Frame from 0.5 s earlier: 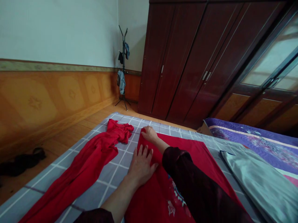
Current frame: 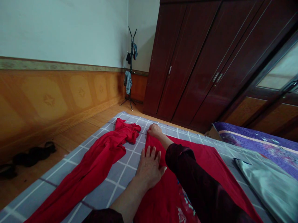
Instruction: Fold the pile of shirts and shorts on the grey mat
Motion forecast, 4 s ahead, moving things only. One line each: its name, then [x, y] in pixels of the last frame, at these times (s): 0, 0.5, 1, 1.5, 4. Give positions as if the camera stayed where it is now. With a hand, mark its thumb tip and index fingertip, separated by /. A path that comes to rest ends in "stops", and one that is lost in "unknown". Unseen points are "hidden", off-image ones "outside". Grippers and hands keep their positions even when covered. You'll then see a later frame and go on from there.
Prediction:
red printed T-shirt: [173, 183] [173, 181] [175, 183] [175, 183] [201, 208]
left hand: [167, 166]/[161, 152] [167, 166]/[161, 152] [167, 167]/[161, 152] [165, 167]/[161, 153] outside/[163, 215]
right hand: [147, 130]/[149, 127] [149, 130]/[150, 128] [145, 138]/[146, 134] [156, 139]/[159, 132] outside

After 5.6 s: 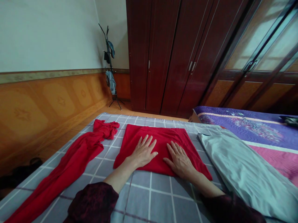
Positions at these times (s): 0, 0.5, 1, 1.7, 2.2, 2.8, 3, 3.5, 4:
left hand: [155, 153]/[155, 141] [162, 163]/[162, 148] [161, 161]/[158, 145] [149, 135]/[144, 128] [175, 138]/[175, 138] [179, 134]/[176, 134] [177, 134]/[174, 134] [177, 130]/[174, 130] [183, 137]/[182, 130]
right hand: [165, 157]/[168, 145] [164, 165]/[163, 149] [168, 162]/[170, 147] [170, 158]/[176, 145] stops

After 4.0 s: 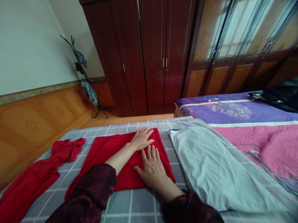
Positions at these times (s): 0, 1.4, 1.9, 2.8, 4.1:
left hand: [152, 138]/[152, 130] [66, 190]/[63, 194] [58, 184]/[59, 187] [65, 194]/[65, 196] [73, 181]/[83, 175]

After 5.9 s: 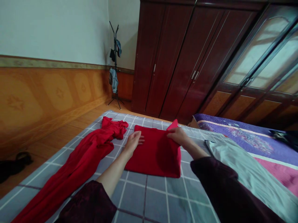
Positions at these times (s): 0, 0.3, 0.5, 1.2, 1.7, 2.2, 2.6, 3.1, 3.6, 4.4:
red printed T-shirt: [156, 152] [152, 146] [152, 146] [151, 146] [148, 152] [145, 152] [149, 153] [147, 151] [149, 150] [161, 158]
left hand: [141, 131]/[143, 133] [139, 133]/[140, 134] [139, 140]/[138, 131] [137, 143]/[139, 129] [139, 143]/[143, 133] [139, 142]/[143, 136] [139, 142]/[143, 136] [139, 143]/[142, 140] [140, 142]/[143, 133] [159, 160]/[153, 147]
right hand: [168, 137]/[166, 138] [133, 150]/[133, 147] [136, 154]/[135, 151] [137, 161]/[134, 157] [140, 127]/[142, 126] [134, 127]/[137, 125] [139, 132]/[141, 130] [136, 127]/[138, 125] [157, 144]/[156, 137] [191, 180]/[183, 174]

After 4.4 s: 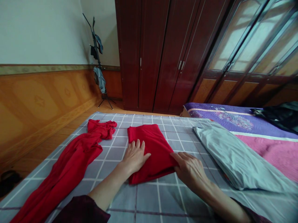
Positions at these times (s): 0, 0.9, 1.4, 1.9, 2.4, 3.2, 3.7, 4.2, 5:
red printed T-shirt: [150, 152] [156, 161] [153, 164] [153, 164] [152, 165] [156, 161] stops
left hand: [149, 154]/[143, 142] [167, 172]/[167, 155] [136, 139]/[136, 135] [137, 138]/[138, 134] [159, 162]/[156, 145] [166, 181]/[154, 148] [163, 170]/[162, 156] [174, 152]/[174, 142] [178, 144]/[175, 132]
right hand: [179, 167]/[172, 163] [163, 131]/[163, 132] [163, 131]/[162, 132] [163, 131]/[162, 132] [164, 129]/[163, 130] [170, 175]/[166, 155] [176, 203]/[165, 173] [163, 212]/[150, 186] [161, 203]/[148, 186]

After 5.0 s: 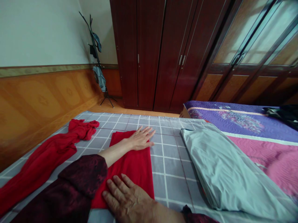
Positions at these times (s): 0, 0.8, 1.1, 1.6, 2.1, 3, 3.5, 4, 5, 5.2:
left hand: [155, 147]/[156, 134] [160, 150]/[160, 138] [155, 144]/[154, 131] [137, 137]/[139, 129] [137, 147]/[135, 133] [122, 140]/[123, 130] [116, 162]/[118, 147] [134, 186]/[136, 159] [143, 172]/[145, 154] [140, 174]/[143, 154]
right hand: [110, 216]/[104, 195] [110, 218]/[102, 195] [112, 219]/[103, 197] [111, 212]/[103, 196] [110, 214]/[102, 195] outside/[104, 196] outside/[105, 193] [121, 198]/[129, 157] [125, 182]/[142, 148] [124, 187]/[139, 150]

